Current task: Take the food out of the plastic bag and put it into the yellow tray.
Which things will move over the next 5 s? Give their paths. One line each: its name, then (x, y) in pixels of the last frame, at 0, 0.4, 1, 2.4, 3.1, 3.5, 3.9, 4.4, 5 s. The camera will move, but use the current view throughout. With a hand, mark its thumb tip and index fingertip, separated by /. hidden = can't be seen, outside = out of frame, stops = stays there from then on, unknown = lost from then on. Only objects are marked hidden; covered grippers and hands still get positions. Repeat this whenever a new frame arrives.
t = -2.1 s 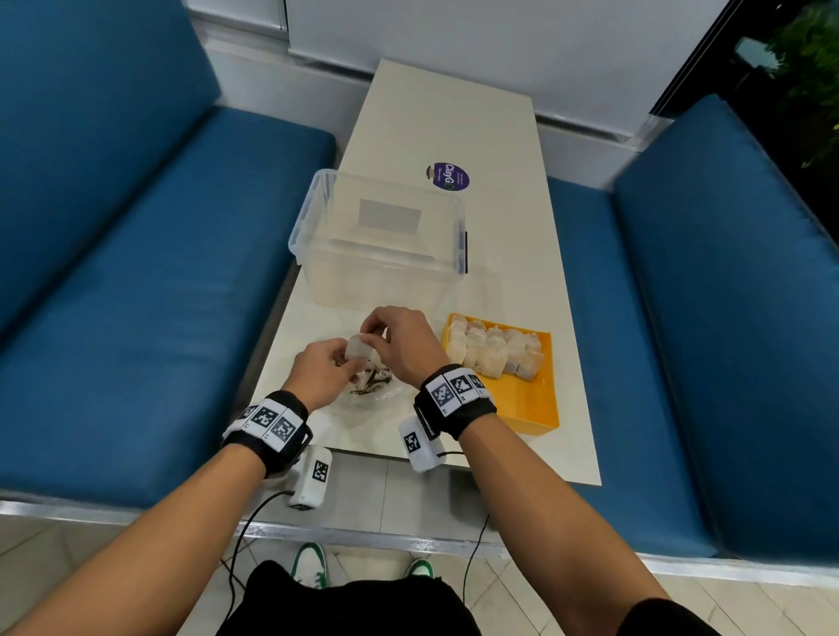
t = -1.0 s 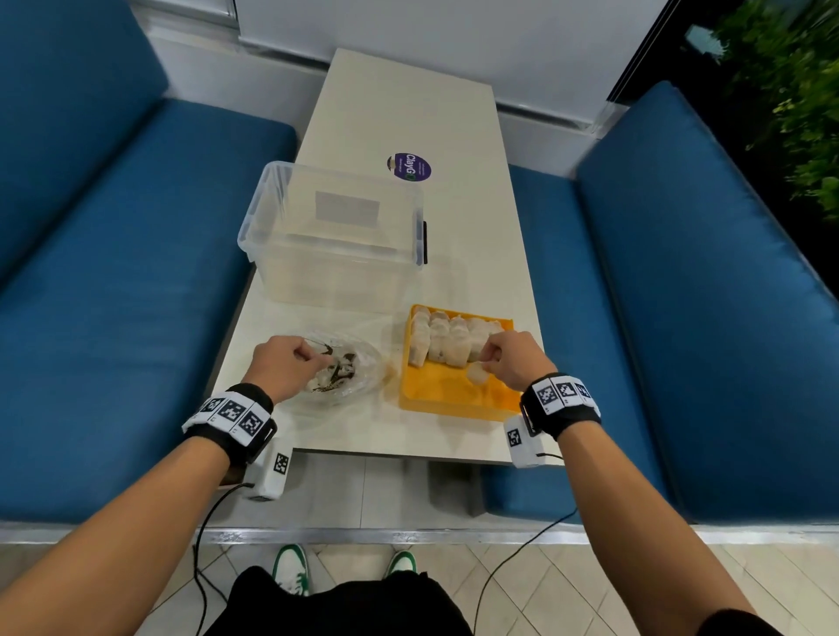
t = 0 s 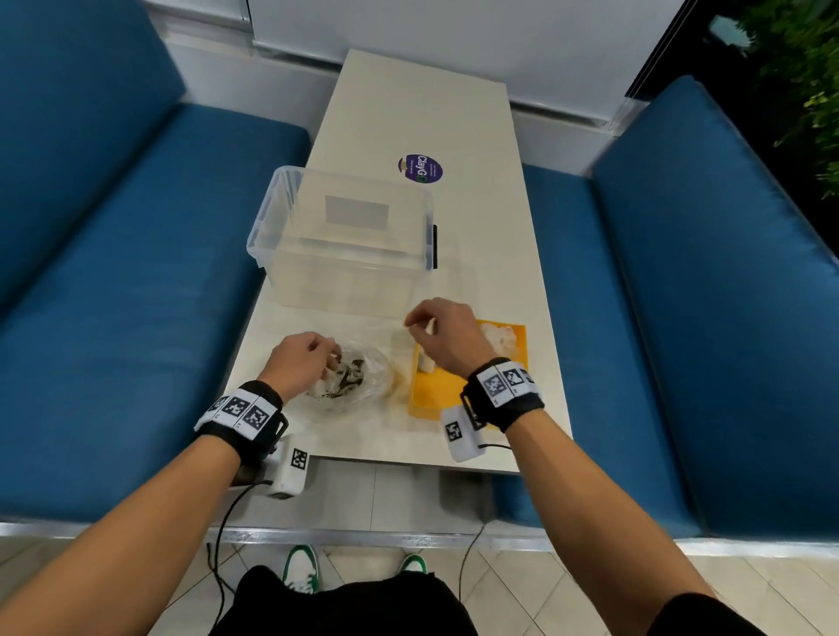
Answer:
clear plastic bag of food: (351, 375) (326, 392) (329, 384) (338, 384) (346, 380) (352, 377) (351, 376) (351, 375) (334, 373)
pale food piece: hidden (308, 360) hidden (330, 357) (368, 345) (482, 395) (504, 379) (502, 372) (502, 372)
left hand: (329, 339)/(338, 355) (303, 307)/(331, 339) (320, 351)/(324, 353) (340, 363)/(336, 361) (333, 365)/(334, 360) (332, 364)/(336, 361) (329, 363)/(335, 359) (325, 364)/(333, 360) (329, 381)/(320, 372)
right hand: (418, 325)/(411, 325) (310, 374)/(329, 370) (337, 340)/(339, 338) (332, 341)/(330, 340) (375, 330)/(375, 328) (488, 383)/(486, 381) (510, 354)/(509, 356) (502, 337)/(498, 328) (346, 389)/(362, 380)

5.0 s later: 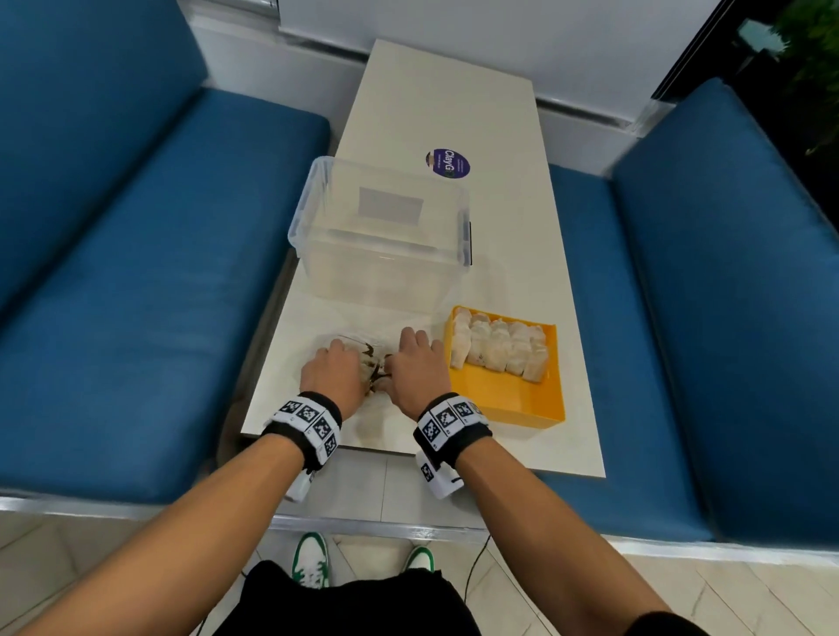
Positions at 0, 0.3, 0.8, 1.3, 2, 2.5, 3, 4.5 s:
clear plastic bag of food: (370, 365) (366, 367) (367, 367) (368, 368) (359, 377) (359, 372) (357, 373) (358, 384)
left hand: (363, 372)/(353, 364) (351, 374)/(348, 371) (358, 383)/(356, 368) (353, 384)/(353, 360) (358, 368)/(365, 363) (359, 388)/(359, 359) (347, 388)/(356, 372) (353, 358)/(363, 352)
right hand: (381, 381)/(395, 373) (376, 379)/(399, 370) (389, 381)/(396, 380) (377, 378)/(392, 364) (372, 374)/(367, 373) (370, 385)/(372, 359) (378, 383)/(375, 364) (381, 338)/(379, 338)

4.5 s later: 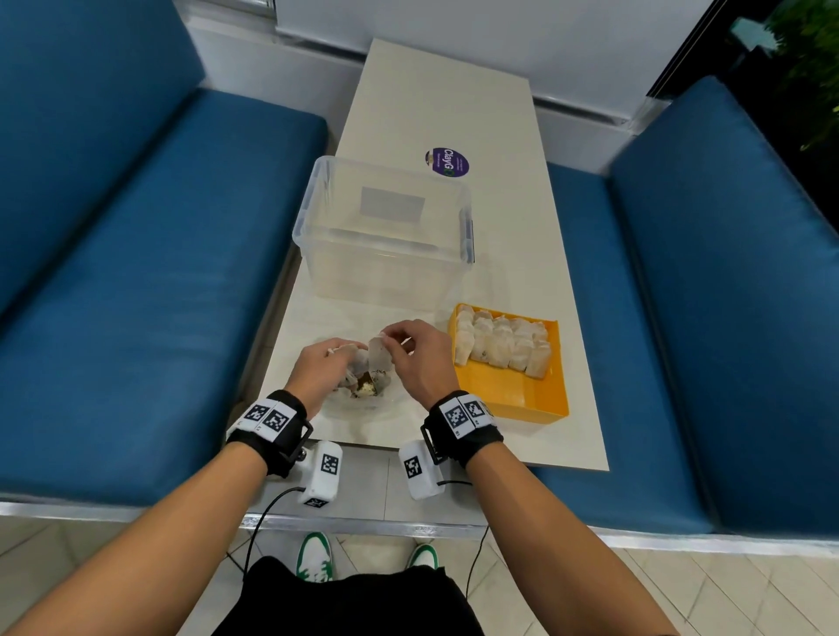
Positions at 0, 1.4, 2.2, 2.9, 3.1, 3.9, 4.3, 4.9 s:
clear plastic bag of food: (363, 382) (380, 378) (382, 374) (384, 374) (383, 375) (373, 378) (375, 380) (379, 380)
pale food piece: (379, 354) (415, 337) (463, 356) stops
left hand: (358, 356)/(368, 350) (355, 362)/(368, 357) (361, 356)/(365, 350) (370, 354)/(366, 347) (371, 352)/(366, 347) (371, 332)/(369, 330) (365, 348)/(380, 344) (391, 359)/(376, 366)
right hand: (385, 336)/(384, 336) (427, 326)/(426, 325) (471, 338)/(469, 338) (471, 342)/(468, 344) (472, 330)/(472, 326) (394, 335)/(393, 331) (389, 332)/(379, 327) (384, 333)/(379, 333)

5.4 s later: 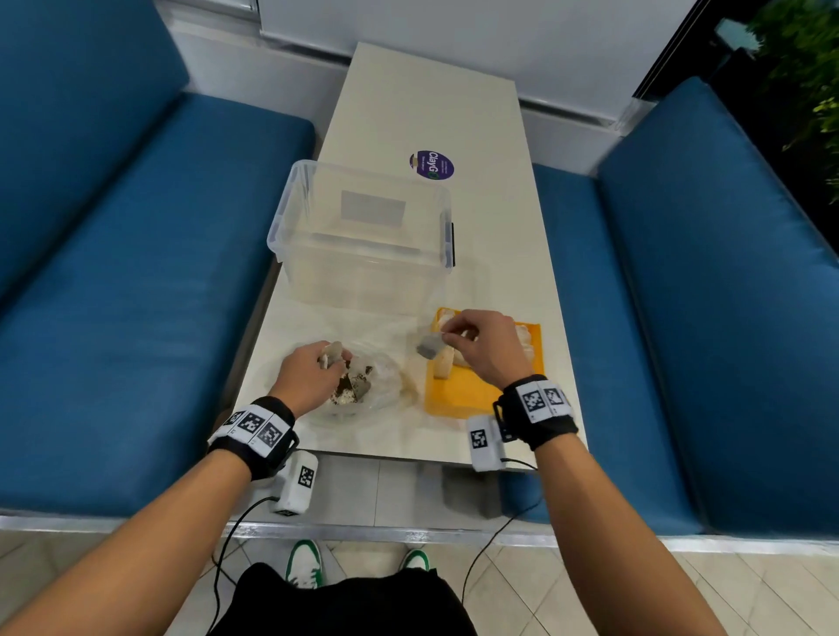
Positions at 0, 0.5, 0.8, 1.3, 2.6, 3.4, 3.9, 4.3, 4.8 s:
pale food piece: (430, 346) (463, 369) (463, 361) hidden (465, 362) stops
pale food piece: (332, 354) (334, 349) (337, 350) (350, 346) (484, 375) (484, 365) stops
pale food piece: hidden hidden hidden hidden hidden (333, 351) (347, 352) (340, 355) (357, 353)
left hand: (339, 360)/(351, 360) (347, 357)/(339, 355) (344, 358)/(340, 360) (363, 356)/(364, 353) (340, 357)/(346, 358) (345, 354)/(347, 343) (342, 359)/(341, 360) (352, 367)/(344, 363) (335, 370)/(336, 358)
right hand: (445, 335)/(445, 334) (474, 351)/(467, 353) (474, 342)/(468, 340) (356, 340)/(356, 323) (491, 366)/(489, 365) (397, 338)/(396, 335) (356, 335)/(352, 336) (348, 346)/(345, 345) (361, 341)/(363, 341)

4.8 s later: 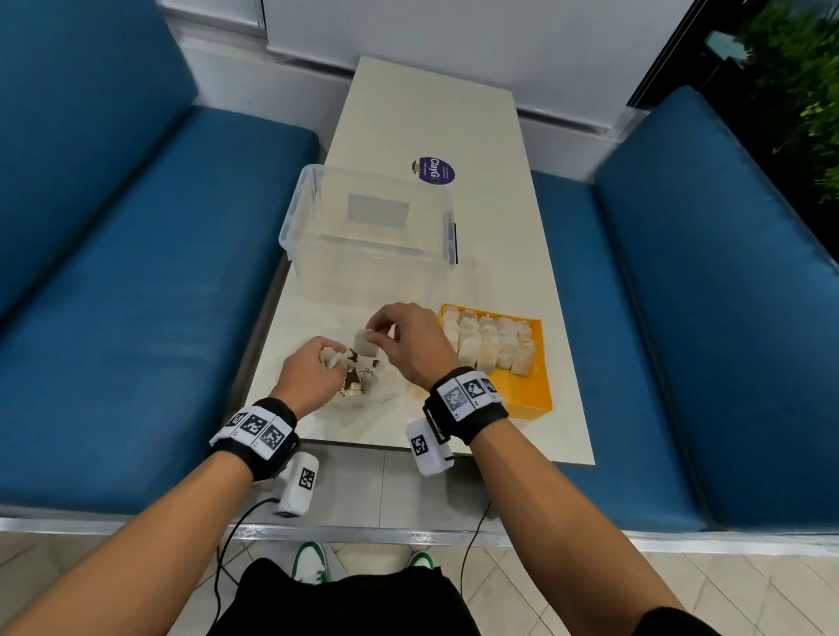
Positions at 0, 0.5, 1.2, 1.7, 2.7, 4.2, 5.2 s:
pale food piece: (366, 344) (495, 376) (505, 362) stops
pale food piece: hidden (340, 354) (340, 351) (350, 348) (377, 341) hidden (522, 372)
pale food piece: hidden hidden hidden hidden (333, 351) (357, 344) (358, 351)
left hand: (344, 362)/(345, 350) (334, 363)/(355, 357) (343, 377)/(350, 354) (355, 370)/(360, 348) (346, 358)/(350, 346) (371, 341)/(363, 339) (359, 361)/(353, 353)
right hand: (369, 332)/(371, 331) (496, 363)/(498, 362) (515, 340)/(512, 328) (360, 344)/(366, 342) (381, 327)/(383, 326) (442, 325)/(437, 322) (362, 333)/(354, 331)

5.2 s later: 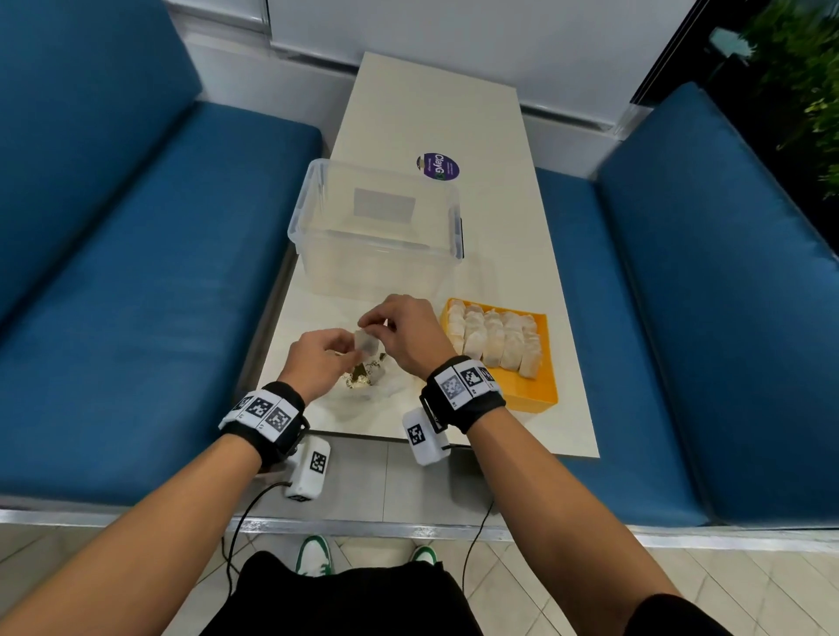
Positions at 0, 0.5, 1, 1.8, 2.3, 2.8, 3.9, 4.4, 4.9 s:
pale food piece: (367, 344) (362, 342) (407, 330) (455, 357) hidden hidden (453, 361) hidden hidden
pale food piece: hidden hidden hidden (348, 343) (363, 333) (360, 339) (473, 358) stops
left hand: (368, 353)/(362, 345) (377, 355)/(369, 345) (353, 355)/(358, 347) (347, 348)/(348, 333) (368, 335)/(361, 328) (368, 355)/(363, 356) (351, 345)/(362, 344) (365, 370)/(366, 359) (362, 376)/(358, 362)
right hand: (372, 326)/(364, 324) (369, 325)/(362, 323) (419, 311)/(416, 313) (459, 339)/(453, 341) (364, 327)/(368, 321) (371, 323)/(368, 326) (477, 342)/(475, 340) (381, 358)/(391, 341) (400, 363)/(383, 350)

